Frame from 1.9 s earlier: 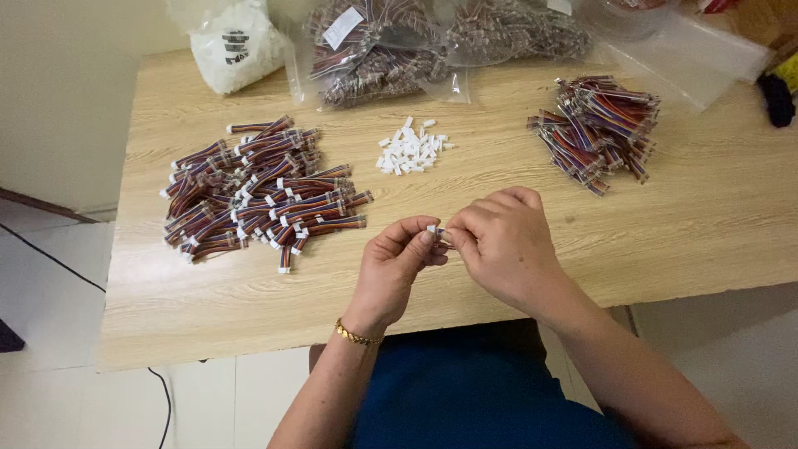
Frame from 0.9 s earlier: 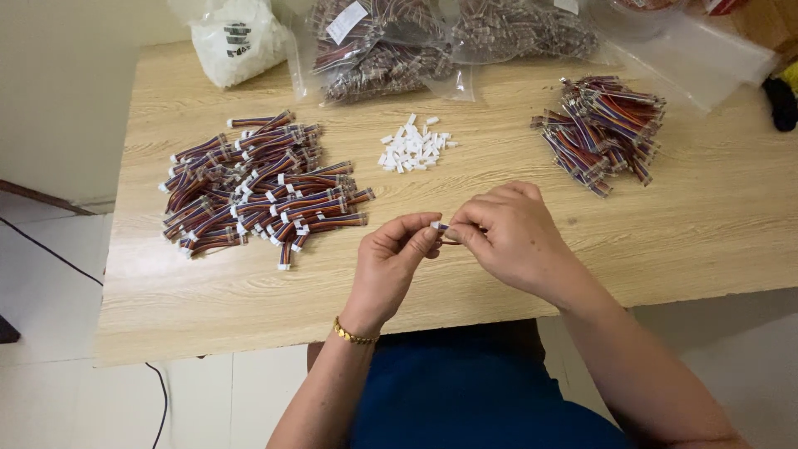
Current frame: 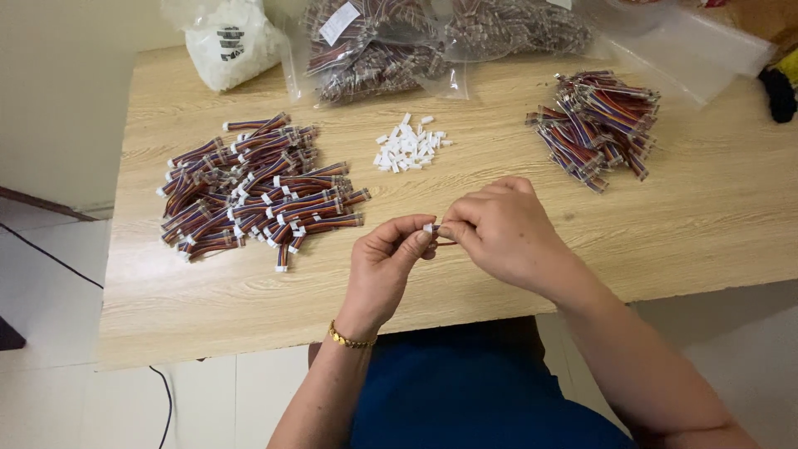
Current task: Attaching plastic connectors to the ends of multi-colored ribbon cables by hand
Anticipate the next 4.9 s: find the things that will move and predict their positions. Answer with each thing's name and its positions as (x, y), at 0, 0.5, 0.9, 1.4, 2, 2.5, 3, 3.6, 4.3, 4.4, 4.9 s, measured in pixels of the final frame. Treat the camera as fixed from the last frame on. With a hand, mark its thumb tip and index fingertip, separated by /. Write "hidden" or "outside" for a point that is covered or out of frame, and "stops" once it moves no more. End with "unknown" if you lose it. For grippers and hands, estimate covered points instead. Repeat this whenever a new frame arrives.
multi-colored ribbon cable with white connector: (439, 232) (440, 232) (439, 235) (442, 209) (438, 204) (438, 202) (442, 204) (442, 211) (439, 215) stops
left hand: (426, 234)/(429, 220) (428, 235)/(431, 221) (429, 237)/(433, 224) (398, 203)/(402, 187) (425, 208)/(429, 213) (418, 208)/(423, 209) (432, 218)/(435, 213) (414, 201)/(421, 195) (411, 211)/(422, 205) (412, 214)/(424, 208) (415, 217)/(427, 212)
right hand: (446, 224)/(456, 235) (442, 226)/(452, 239) (440, 230)/(451, 240) (462, 217)/(461, 229) (452, 217)/(458, 230) (449, 201)/(447, 190) (442, 213)/(445, 221) (441, 224)/(450, 232) (444, 231)/(453, 241) (447, 229)/(454, 240) (451, 229)/(457, 237)

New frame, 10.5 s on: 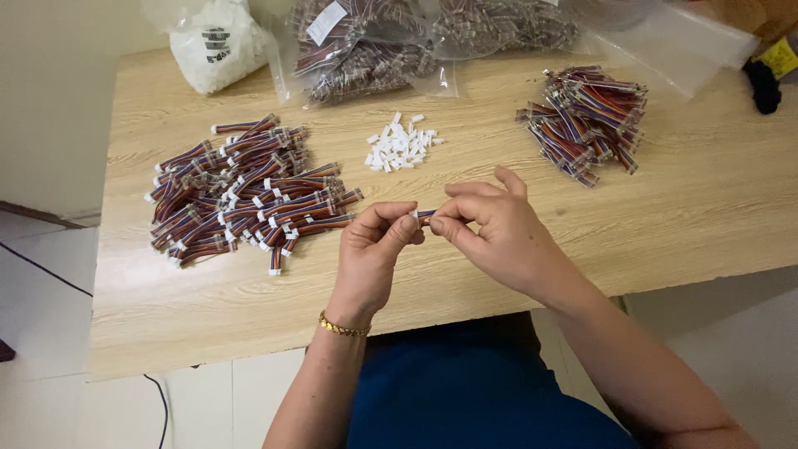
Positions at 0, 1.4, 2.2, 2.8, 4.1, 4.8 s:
multi-colored ribbon cable with white connector: (426, 217) (432, 215) (433, 219) (431, 205) (385, 218) hidden
left hand: (412, 217)/(412, 204) (416, 218)/(420, 206) (423, 222)/(423, 210) (394, 203)/(402, 189) (357, 225)/(353, 208) (244, 210)/(207, 196)
right hand: (437, 223)/(437, 233) (439, 223)/(446, 229) (439, 225)/(444, 238) (447, 209)/(443, 206) (455, 218)/(451, 205) (614, 170)/(627, 168)

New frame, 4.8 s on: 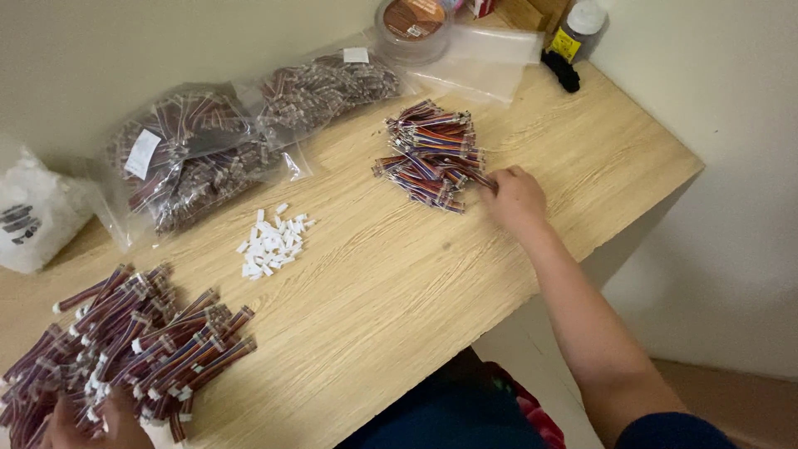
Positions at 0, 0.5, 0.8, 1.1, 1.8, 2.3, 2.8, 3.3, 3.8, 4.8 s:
multi-colored ribbon cable: (480, 180) (378, 257) (328, 341) (319, 342) (334, 337) (338, 323) (340, 345) (343, 327) (341, 333) (342, 275)
left hand: (121, 388)/(62, 400) (302, 351)/(272, 339) (303, 349)/(299, 352) (317, 356)/(318, 350) (325, 370)/(340, 367) (313, 356)/(323, 360) (334, 352)/(335, 351) (305, 333)/(307, 311) (317, 323)/(321, 317) (295, 257)/(293, 254)
right hand: (476, 188)/(488, 180) (407, 252)/(401, 236) (346, 321)/(340, 306) (334, 354)/(317, 316) (335, 299)/(346, 308) (360, 287)/(363, 293) (340, 350)/(352, 337) (337, 327)/(344, 335) (337, 338)/(341, 347) (334, 275)/(338, 284)

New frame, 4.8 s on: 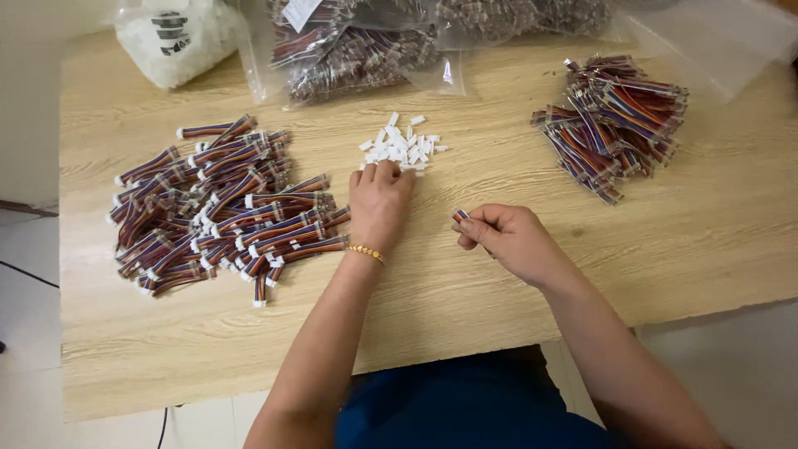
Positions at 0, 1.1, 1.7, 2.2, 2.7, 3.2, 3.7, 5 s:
multi-colored ribbon cable: (468, 223) (452, 308) (454, 318) (452, 311) (444, 321) (433, 331) (434, 328) (433, 324)
small white plastic connector: hidden (415, 284) (423, 303) (430, 331) (404, 296) (406, 303) stops
left hand: (412, 182)/(412, 178) (407, 288)/(415, 264) (418, 309)/(422, 284) (432, 338)/(428, 305) (396, 301)/(404, 266) (399, 308)/(408, 278) stops
right hand: (460, 221)/(458, 231) (445, 310)/(449, 322) (448, 321)/(450, 335) (443, 315)/(442, 323) (444, 325)/(443, 336) (439, 337)/(441, 352) (439, 333)/(442, 349) (440, 336)/(448, 348)

